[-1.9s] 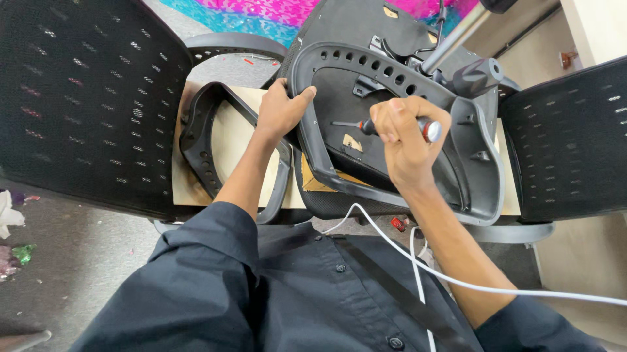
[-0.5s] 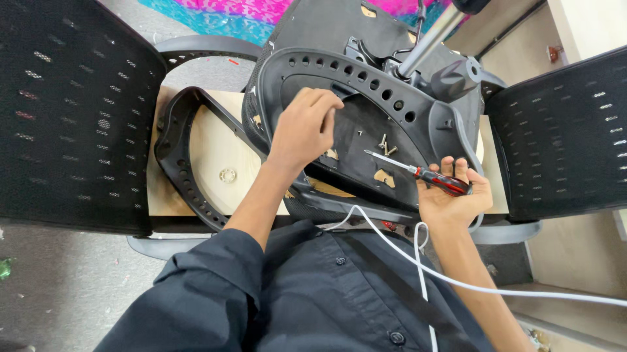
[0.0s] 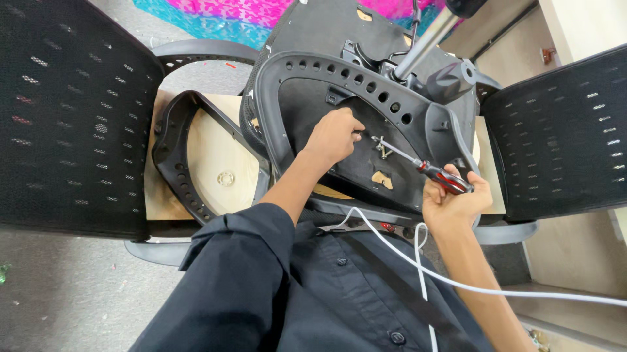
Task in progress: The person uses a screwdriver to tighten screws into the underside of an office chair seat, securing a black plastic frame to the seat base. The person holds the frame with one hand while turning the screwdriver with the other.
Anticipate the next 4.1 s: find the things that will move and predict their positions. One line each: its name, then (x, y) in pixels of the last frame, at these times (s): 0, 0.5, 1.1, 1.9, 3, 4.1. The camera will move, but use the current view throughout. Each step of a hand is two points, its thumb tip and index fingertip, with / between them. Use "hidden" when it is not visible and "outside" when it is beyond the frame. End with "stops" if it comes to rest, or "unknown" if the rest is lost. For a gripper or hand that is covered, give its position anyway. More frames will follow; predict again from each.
red and black screwdriver: (427, 169) (423, 162) (429, 164) (431, 164) (433, 168) (459, 156)
small metal screw: (361, 133) (352, 136) (360, 143) (363, 140) (362, 145) (392, 125)
left hand: (357, 137)/(361, 129) (352, 131)/(349, 123) (348, 139)/(352, 133) (354, 140)/(358, 133) (356, 145)/(361, 138) (370, 130)/(365, 128)
right hand: (472, 171)/(451, 167) (472, 153)/(445, 164) (457, 153)/(448, 156) (458, 153)/(449, 157) (452, 164)/(457, 161) (467, 156)/(475, 150)

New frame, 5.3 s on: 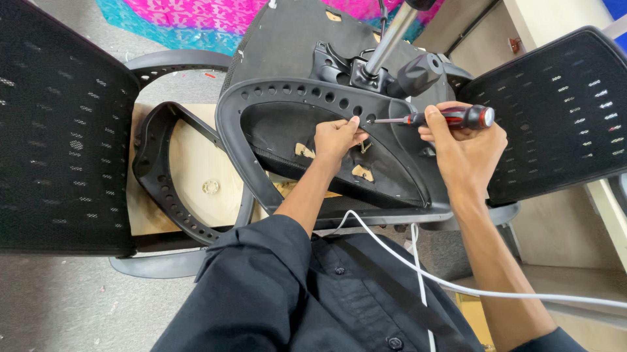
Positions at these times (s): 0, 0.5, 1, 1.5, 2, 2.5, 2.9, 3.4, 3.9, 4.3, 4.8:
red and black screwdriver: (435, 118) (429, 136) (422, 133) (418, 136) (419, 128) (416, 136) (416, 133) (416, 137) (416, 138) (409, 142) (411, 146)
black plastic armrest frame: (330, 98) (320, 110) stops
small metal screw: (371, 121) (363, 135) (360, 135) hidden hidden hidden hidden hidden hidden hidden hidden
right hand: (432, 107)/(434, 108) (425, 126)/(426, 128) (415, 124)/(418, 123) (404, 124)/(416, 129) (404, 125)/(416, 118) (393, 123)/(415, 143) (396, 139)/(404, 124) (401, 127)/(414, 133) (416, 150)/(420, 122) (418, 134)/(419, 135) (414, 167)/(417, 145)

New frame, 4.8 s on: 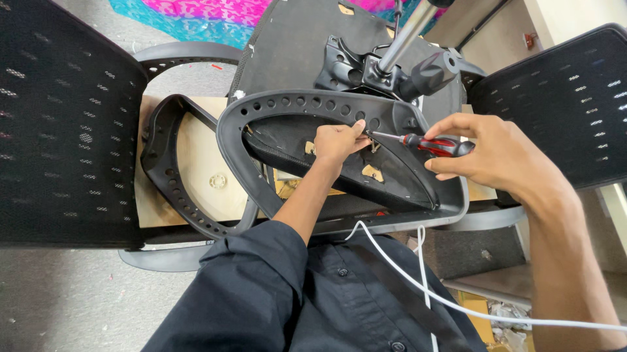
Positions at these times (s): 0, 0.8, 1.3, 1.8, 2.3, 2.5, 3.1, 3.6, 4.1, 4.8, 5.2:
red and black screwdriver: (423, 143) (425, 132) (428, 132) (423, 133) (423, 138) (427, 140) (423, 132) (425, 133) (417, 133) stops
right hand: (426, 165)/(429, 142) (436, 128)/(444, 115) (429, 141)/(437, 130) (431, 124)/(435, 118) (420, 145)/(435, 138) (434, 161)/(432, 132) (432, 112)/(436, 114) (430, 151)/(431, 126) (427, 127)/(426, 130) (422, 142)/(425, 126) (427, 129)/(432, 132)

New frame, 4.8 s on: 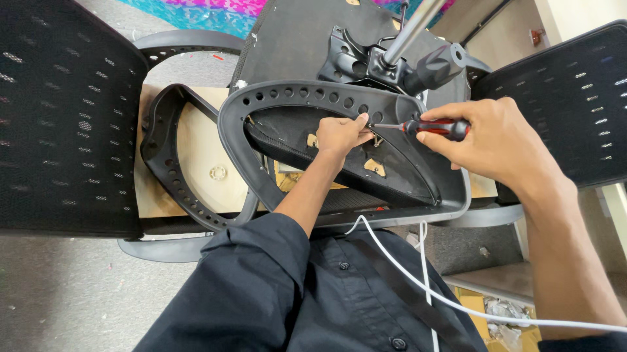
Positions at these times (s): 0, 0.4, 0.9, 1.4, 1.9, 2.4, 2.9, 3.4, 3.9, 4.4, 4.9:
right hand: (426, 137)/(429, 121) (432, 124)/(436, 127) (426, 141)/(421, 122) (434, 118)/(434, 116) (433, 116)/(430, 118) (426, 145)/(420, 113) (425, 119)/(432, 124) (427, 143)/(428, 118) (422, 119)/(426, 118) (424, 130)/(423, 115) (422, 138)/(417, 104)

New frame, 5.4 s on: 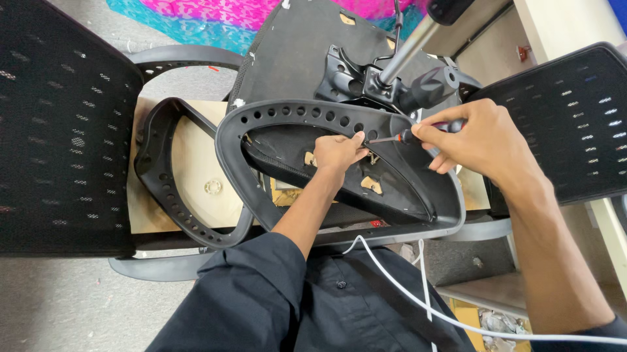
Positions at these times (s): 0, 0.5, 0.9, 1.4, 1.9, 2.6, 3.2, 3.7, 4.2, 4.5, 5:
right hand: (418, 128)/(422, 127) (418, 147)/(421, 131) (422, 119)/(424, 124) (422, 141)/(421, 127) (419, 144)/(423, 127) (414, 135)/(417, 134) (418, 137)/(417, 130) (417, 154)/(413, 128) (410, 140)/(415, 140) (417, 154)/(411, 130) (411, 143)/(415, 135)

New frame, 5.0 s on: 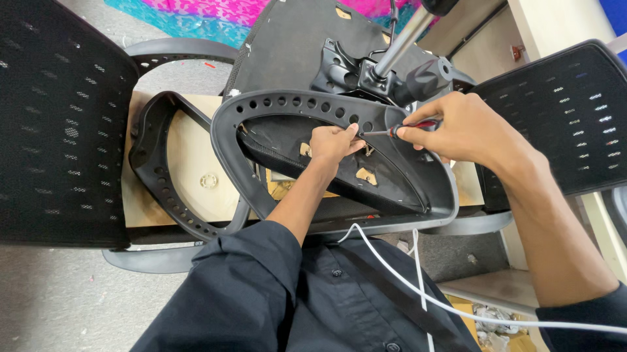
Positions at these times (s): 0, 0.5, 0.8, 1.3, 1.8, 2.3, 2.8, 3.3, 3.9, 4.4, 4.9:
right hand: (405, 135)/(410, 129) (408, 140)/(411, 127) (404, 144)/(409, 133) (405, 137)/(408, 128) (411, 152)/(399, 125) (401, 151)/(404, 129) (401, 150)/(401, 128) (404, 155)/(398, 124) (398, 133)/(405, 123) (402, 148)/(398, 125) (397, 116)/(407, 120)

